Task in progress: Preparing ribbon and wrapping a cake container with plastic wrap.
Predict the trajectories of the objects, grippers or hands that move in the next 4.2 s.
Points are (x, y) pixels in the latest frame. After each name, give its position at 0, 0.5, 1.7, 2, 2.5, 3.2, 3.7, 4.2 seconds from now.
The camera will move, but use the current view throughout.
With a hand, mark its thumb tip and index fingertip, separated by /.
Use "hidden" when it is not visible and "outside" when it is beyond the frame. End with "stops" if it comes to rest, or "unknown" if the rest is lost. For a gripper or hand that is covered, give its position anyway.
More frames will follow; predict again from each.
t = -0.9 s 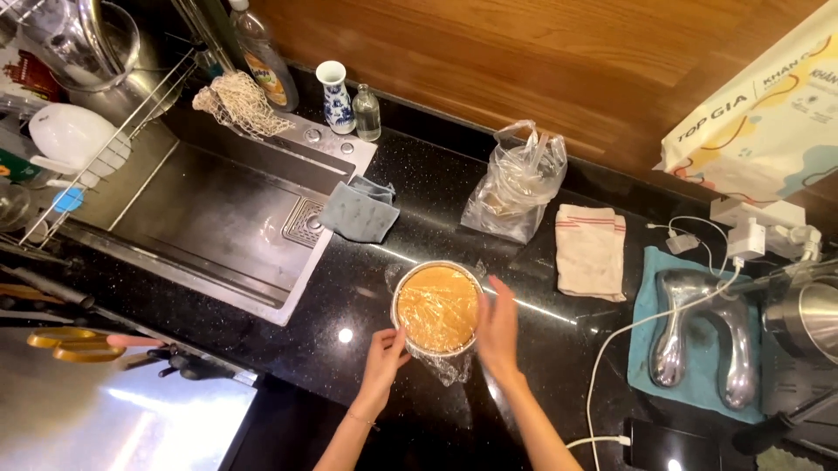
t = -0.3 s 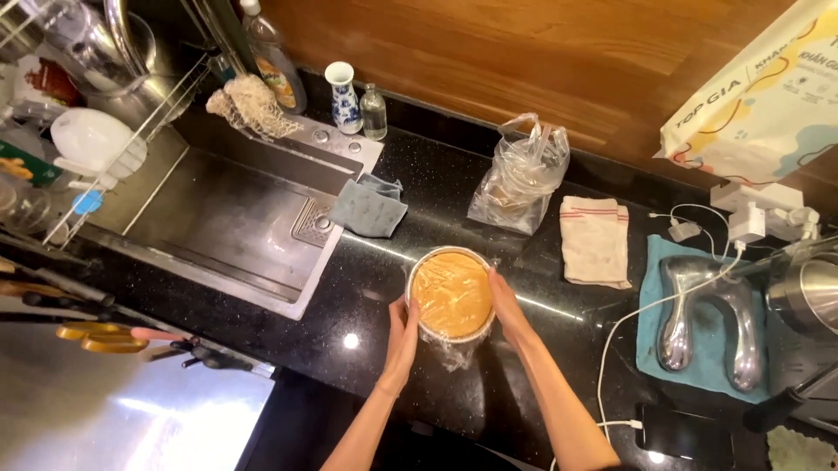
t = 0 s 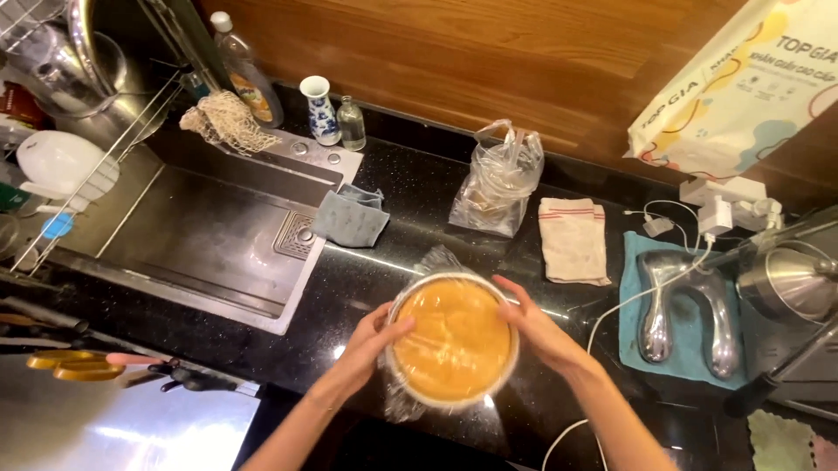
round metal cake pan: (452, 340) (471, 368) (490, 322) (485, 291) (463, 301) (481, 305) (475, 273) (383, 195)
plastic-wrapped sponge cake with metal base: (452, 340) (472, 369) (492, 320) (486, 283) (464, 300) (482, 305) (468, 319) (468, 319)
left hand: (415, 325)/(418, 309) (429, 348)/(437, 312) (439, 327)/(449, 293) (465, 338)/(473, 281) (461, 351)/(459, 317) (475, 360)/(466, 331) (470, 272)/(466, 260) (339, 206)/(350, 217)
right hand: (499, 305)/(490, 285) (522, 360)/(502, 306) (567, 331)/(520, 294) (576, 263)/(554, 254) (496, 293)/(501, 283) (514, 300)/(520, 289) (538, 236)/(538, 216) (505, 220)/(534, 202)

